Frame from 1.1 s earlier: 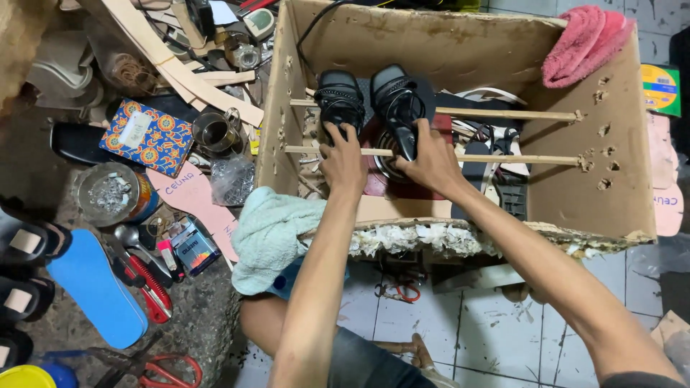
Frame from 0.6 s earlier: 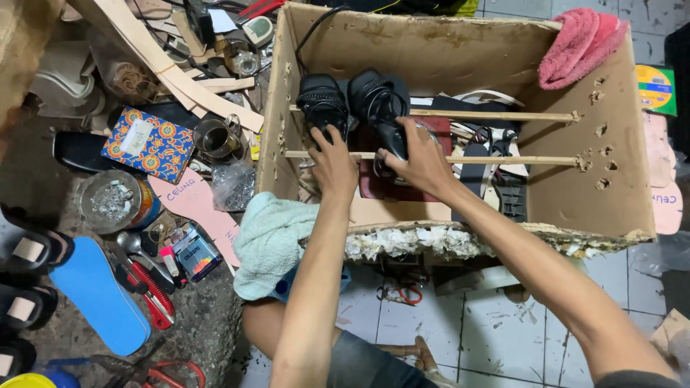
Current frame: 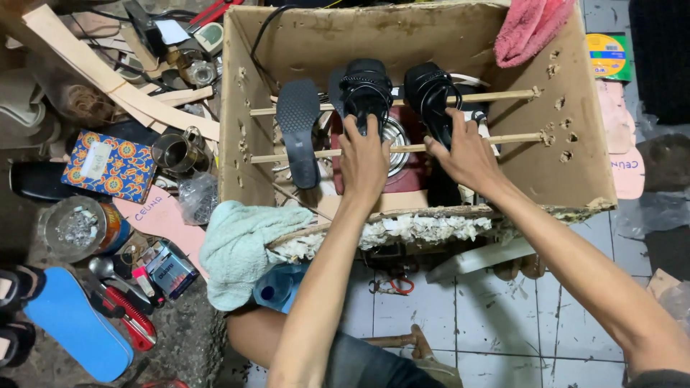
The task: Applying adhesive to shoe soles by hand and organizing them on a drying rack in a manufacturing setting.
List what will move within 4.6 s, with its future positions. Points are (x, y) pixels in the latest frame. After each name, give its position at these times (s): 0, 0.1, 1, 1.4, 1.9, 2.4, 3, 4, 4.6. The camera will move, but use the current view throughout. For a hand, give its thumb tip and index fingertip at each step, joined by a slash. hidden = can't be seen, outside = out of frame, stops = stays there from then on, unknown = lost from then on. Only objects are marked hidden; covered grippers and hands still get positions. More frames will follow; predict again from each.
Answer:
black strappy sandal: (367, 102) (365, 95) (400, 105) (401, 110) (396, 116) (399, 109) (396, 107) stops
black strappy sandal: (433, 105) (429, 104) (436, 92) (457, 110) stops
dark gray textured shoe sole: (299, 131) (299, 131) (299, 131) (299, 131) (299, 131) (299, 131) (299, 131) (282, 124) (284, 119)
dark gray textured shoe sole: (337, 97) (337, 97) (337, 97) (337, 97) (341, 122) (348, 115) (342, 113) (332, 119) (335, 120)
left hand: (388, 144)/(369, 119) (390, 141)/(370, 117) (428, 186)/(418, 129) (397, 184)/(399, 155) (376, 161)/(375, 150) (362, 166)/(364, 139) (365, 165)/(355, 132) (301, 167)/(287, 143) (305, 169)/(292, 142)
right hand: (427, 141)/(447, 112) (421, 143)/(439, 114) (439, 129)/(447, 115) (465, 137)/(472, 131) (411, 150)/(415, 126) (381, 158)/(400, 127) (379, 157)/(396, 130) (335, 171)/(326, 142) (373, 158)/(397, 133)

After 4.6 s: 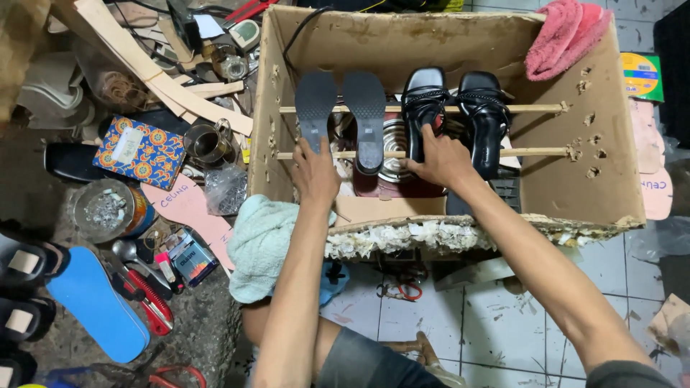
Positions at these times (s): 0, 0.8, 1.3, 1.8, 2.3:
black strappy sandal: (484, 122) (484, 122) (481, 115) (470, 115) (465, 116)
right hand: (402, 162)/(427, 139) (361, 174)/(353, 146) (426, 149)/(438, 131) (452, 160)/(479, 140) (406, 162)/(424, 137)

